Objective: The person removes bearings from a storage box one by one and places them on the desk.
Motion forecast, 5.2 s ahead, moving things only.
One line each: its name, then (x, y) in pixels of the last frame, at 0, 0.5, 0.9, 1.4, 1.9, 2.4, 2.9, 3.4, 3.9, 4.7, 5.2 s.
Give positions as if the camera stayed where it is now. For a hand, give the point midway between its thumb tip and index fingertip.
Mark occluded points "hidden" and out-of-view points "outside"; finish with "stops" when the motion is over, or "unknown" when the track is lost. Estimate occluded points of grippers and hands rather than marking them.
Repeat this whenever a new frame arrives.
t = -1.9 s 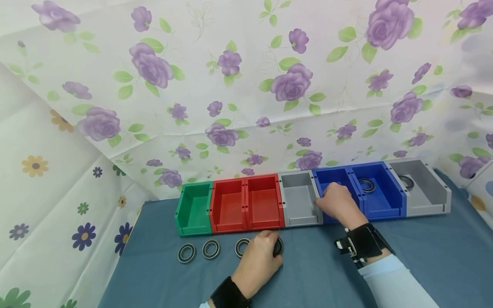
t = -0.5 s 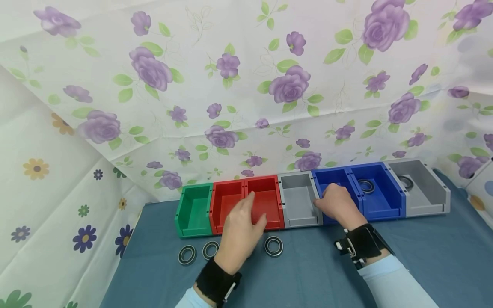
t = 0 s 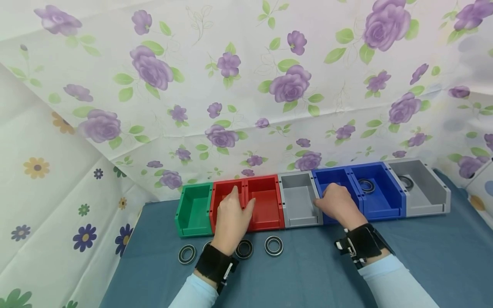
black and silver ball bearing: hidden hidden hidden hidden (332, 204) (332, 204) (332, 203) (331, 200) (331, 201) (328, 185) (311, 196)
left hand: (244, 191) (247, 201) (248, 203) (245, 205) (247, 205) (247, 200) stops
right hand: (316, 202) (316, 202) (315, 203) (315, 203) (322, 178) (325, 192) (325, 199) (325, 201) (325, 202) (318, 183) (302, 194)

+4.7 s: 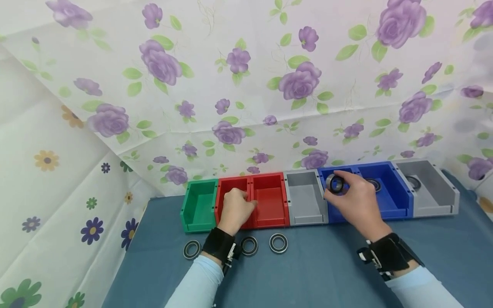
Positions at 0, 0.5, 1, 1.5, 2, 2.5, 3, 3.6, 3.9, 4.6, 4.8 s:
black and silver ball bearing: (335, 184) (318, 195) (305, 213) (301, 231) (299, 239) stops
right hand: (325, 181) (309, 192) (295, 212) (290, 230) (290, 238) (291, 239) (291, 240) (290, 234) (292, 213) (347, 172) (360, 172)

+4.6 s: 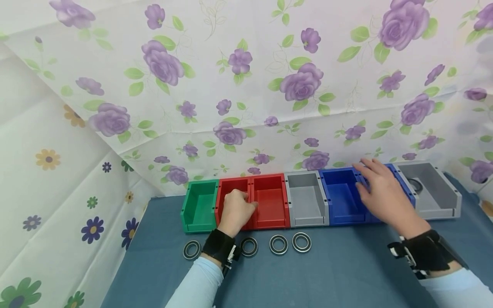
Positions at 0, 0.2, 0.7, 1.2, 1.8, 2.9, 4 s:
black and silver ball bearing: (374, 187) (374, 187) (374, 187) (372, 185) (373, 189) (375, 194) (384, 180)
right hand: (348, 174) (362, 174) (366, 181) (363, 184) (365, 188) (367, 192) (372, 180)

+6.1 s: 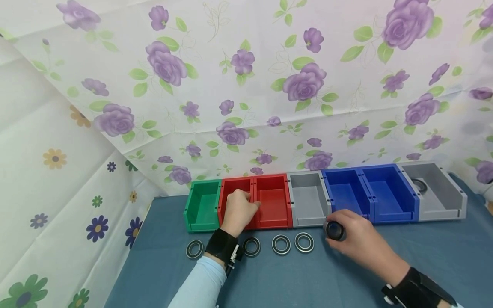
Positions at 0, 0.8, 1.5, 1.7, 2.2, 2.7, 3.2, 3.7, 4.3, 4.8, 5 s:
black and silver ball bearing: (334, 230) (331, 240) stops
right hand: (321, 228) (318, 239) (317, 241) (318, 241) (318, 234) (334, 211) (355, 195) (390, 175) (416, 181) (409, 183) (408, 189)

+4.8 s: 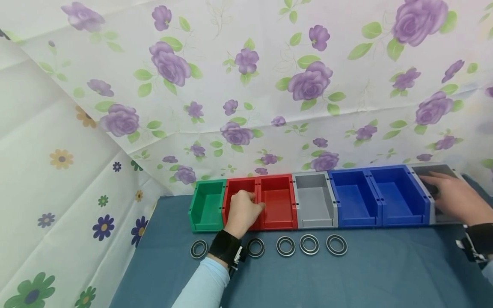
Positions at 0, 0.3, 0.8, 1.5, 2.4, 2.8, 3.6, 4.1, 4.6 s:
black and silver ball bearing: (431, 189) (430, 191) (432, 194) (434, 198) (440, 176) (430, 172) (401, 187) (388, 207) (376, 228)

